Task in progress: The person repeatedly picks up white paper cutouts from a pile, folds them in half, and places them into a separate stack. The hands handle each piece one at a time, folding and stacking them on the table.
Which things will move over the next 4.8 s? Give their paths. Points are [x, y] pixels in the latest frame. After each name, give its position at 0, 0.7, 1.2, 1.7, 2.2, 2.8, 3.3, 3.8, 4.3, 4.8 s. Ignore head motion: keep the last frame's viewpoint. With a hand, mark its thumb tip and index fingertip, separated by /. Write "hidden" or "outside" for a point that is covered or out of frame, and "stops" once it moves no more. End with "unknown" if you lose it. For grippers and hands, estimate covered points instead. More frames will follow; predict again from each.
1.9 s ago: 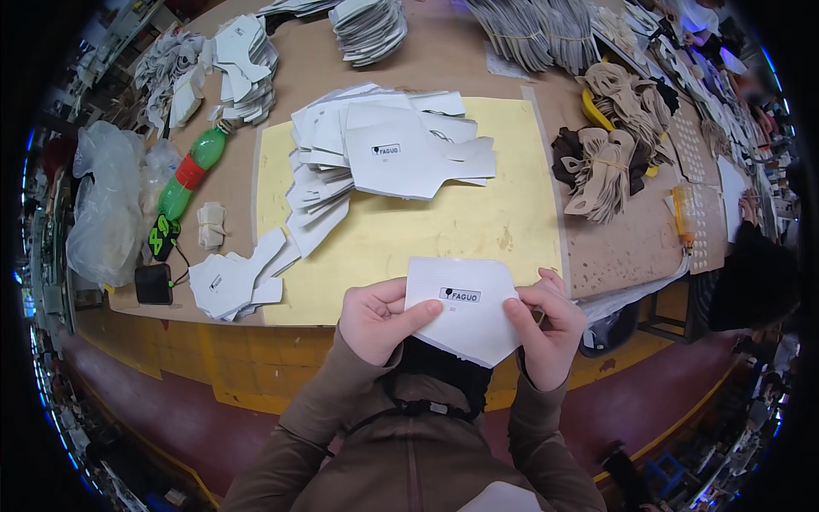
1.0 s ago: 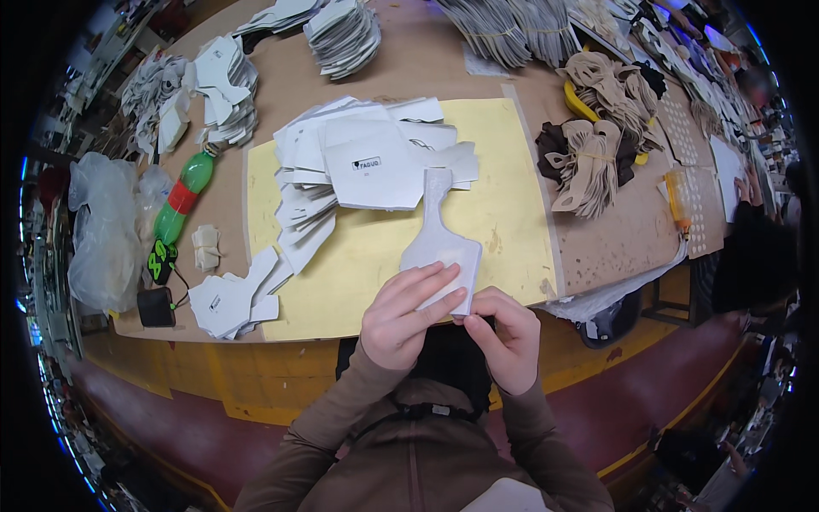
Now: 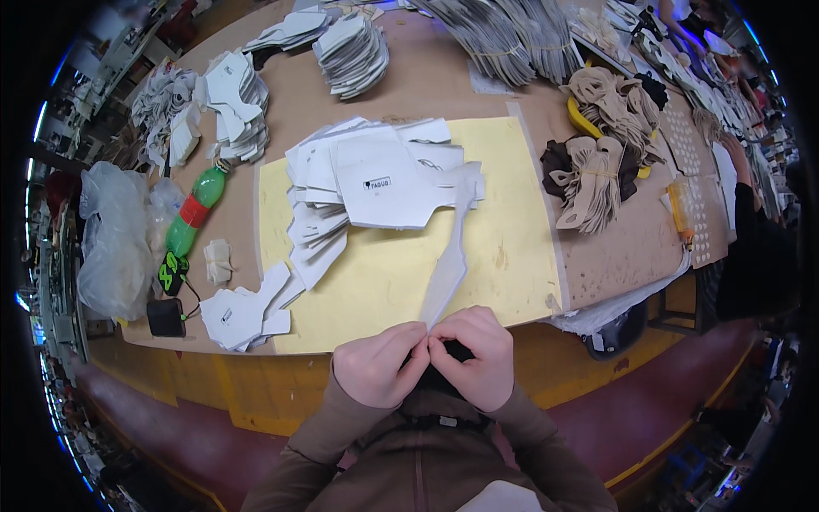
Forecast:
white shoe cutout with rectangular window and backing flap: [445, 279] [438, 277] [448, 280] [442, 277] [437, 275] [449, 280] [440, 299] [416, 308] [457, 309] [454, 331]
small white FAGUO label: hidden hidden hidden hidden hidden hidden hidden [425, 323] [466, 319] [463, 331]
left hand: [421, 342]/[421, 331] [416, 332]/[413, 324] [420, 336]/[424, 326] [413, 322]/[408, 317] [433, 331]/[430, 319] [438, 342]/[436, 323] [407, 302]/[409, 300] [373, 265]/[375, 266] [420, 279]/[417, 277] [386, 247]/[386, 245]
right hand: [434, 341]/[438, 337] [431, 337]/[433, 331] [439, 334]/[441, 330] [435, 334]/[437, 329] [442, 337]/[445, 331] [439, 334]/[446, 330] [436, 338]/[447, 340] [446, 353]/[456, 358] [479, 344]/[468, 340] [470, 355]/[470, 373]

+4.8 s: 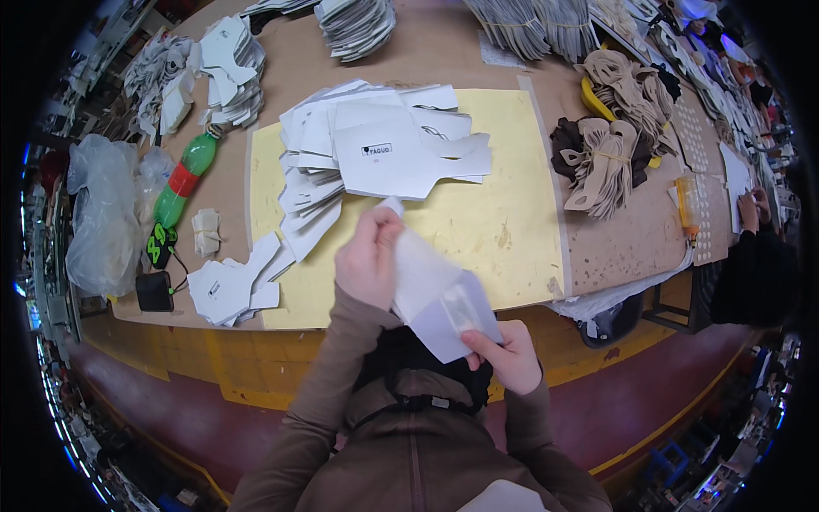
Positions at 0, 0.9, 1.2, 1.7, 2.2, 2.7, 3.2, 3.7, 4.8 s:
white shoe cutout with rectangular window and backing flap: [452, 311] [471, 299] [468, 293] [454, 284] [462, 290] [483, 287] [461, 303] [439, 296] [484, 349]
small white FAGUO label: [461, 311] [474, 294] [466, 288] [475, 288] [483, 288] [492, 288] [465, 285] [439, 282] [423, 277]
left hand: [383, 219]/[383, 216] [455, 342]/[472, 323] [437, 327]/[453, 315] [424, 325]/[429, 319] [439, 319]/[442, 308] [402, 285]/[404, 265] [436, 309]/[446, 290] [389, 268]/[418, 268] [405, 264]/[408, 269]
right hand: [467, 337]/[465, 356] [466, 348]/[470, 341] [454, 340]/[460, 333] [446, 336]/[450, 330] [448, 333]/[451, 330] [506, 325]/[496, 330] [451, 347]/[451, 325] [438, 297]/[446, 251] [511, 350]/[520, 352]

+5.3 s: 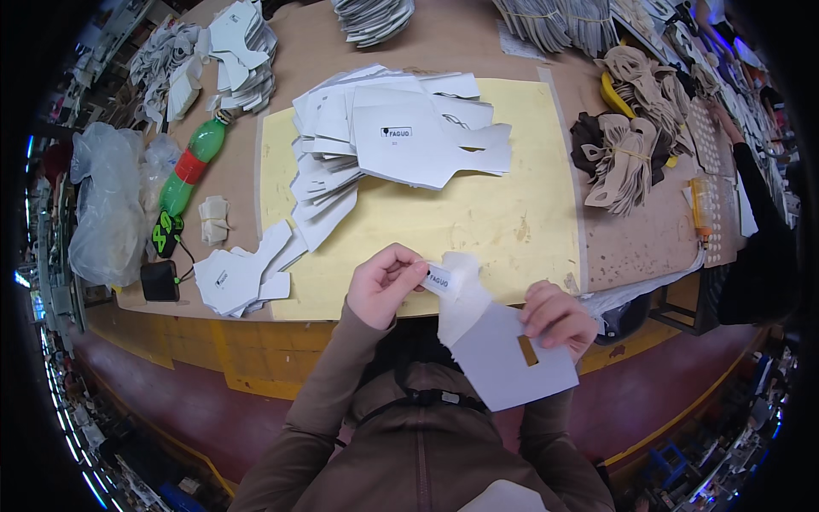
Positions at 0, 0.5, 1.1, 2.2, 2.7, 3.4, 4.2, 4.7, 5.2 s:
white shoe cutout with rectangular window and backing flap: [511, 355] [399, 313] [413, 289] [443, 318] [530, 281] [565, 325] [517, 245] stops
small white FAGUO label: [436, 279] [401, 272] [380, 293] [427, 265] [436, 265] [432, 264] [432, 267] [428, 270] [428, 282]
left hand: [419, 266]/[422, 267] [378, 279]/[378, 268] [340, 290]/[344, 286] [420, 313]/[426, 304] [426, 291]/[438, 261] [433, 312]/[432, 274] [426, 282]/[423, 263] [427, 277]/[420, 256] [425, 283]/[422, 270]
right hand: [536, 354]/[542, 344] [415, 309]/[397, 269] [449, 294]/[440, 283] [490, 312]/[501, 283] [537, 302]/[537, 284] [591, 292]/[581, 285] [468, 298]/[465, 273] [463, 293]/[461, 268] [461, 292]/[459, 268]

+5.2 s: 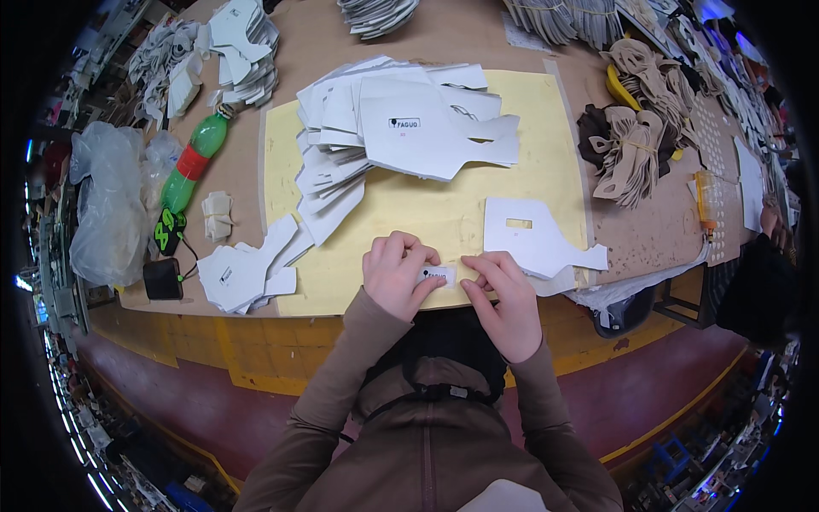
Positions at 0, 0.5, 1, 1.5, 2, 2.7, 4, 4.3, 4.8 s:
small white FAGUO label: [436, 275] [439, 276] [439, 287] [457, 302] [459, 315] [453, 324] [413, 259] [412, 252] [414, 252]
left hand: [433, 276]/[430, 263] [432, 269]/[433, 263] [448, 288]/[434, 271] [447, 305]/[439, 301] [452, 314]/[446, 319] [437, 310]/[438, 329] [411, 271]/[399, 246] [413, 293]/[411, 261] [410, 291]/[414, 259]
right hand: [469, 285]/[468, 261] [467, 286]/[466, 261] [465, 297]/[467, 299] [463, 310]/[461, 311] [459, 319]/[455, 318] [460, 327]/[461, 333] [450, 272]/[453, 270] [444, 269]/[448, 265] [433, 262]/[440, 260]

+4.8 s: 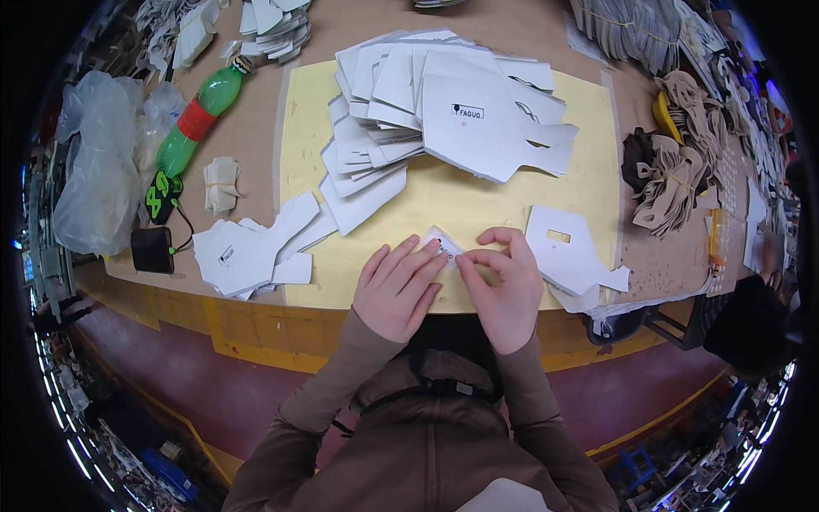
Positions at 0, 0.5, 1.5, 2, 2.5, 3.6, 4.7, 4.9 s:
white shoe cutout with rectangular window and backing flap: [566, 250] [566, 250] [566, 250] [566, 250] [557, 250] [483, 297] [452, 271] [453, 271]
left hand: [432, 288]/[442, 255] [430, 288]/[445, 259] [430, 286]/[443, 256] [429, 288]/[443, 256] [426, 279]/[438, 245] [433, 289]/[431, 240] [424, 275]/[421, 267] [424, 275]/[421, 267]
right hand: [463, 262]/[470, 260] [464, 259]/[473, 259] [464, 258]/[477, 255] [553, 267]/[560, 254] [573, 258]/[587, 238] [519, 282]/[520, 269] [486, 273]/[489, 256] [484, 274]/[488, 258]

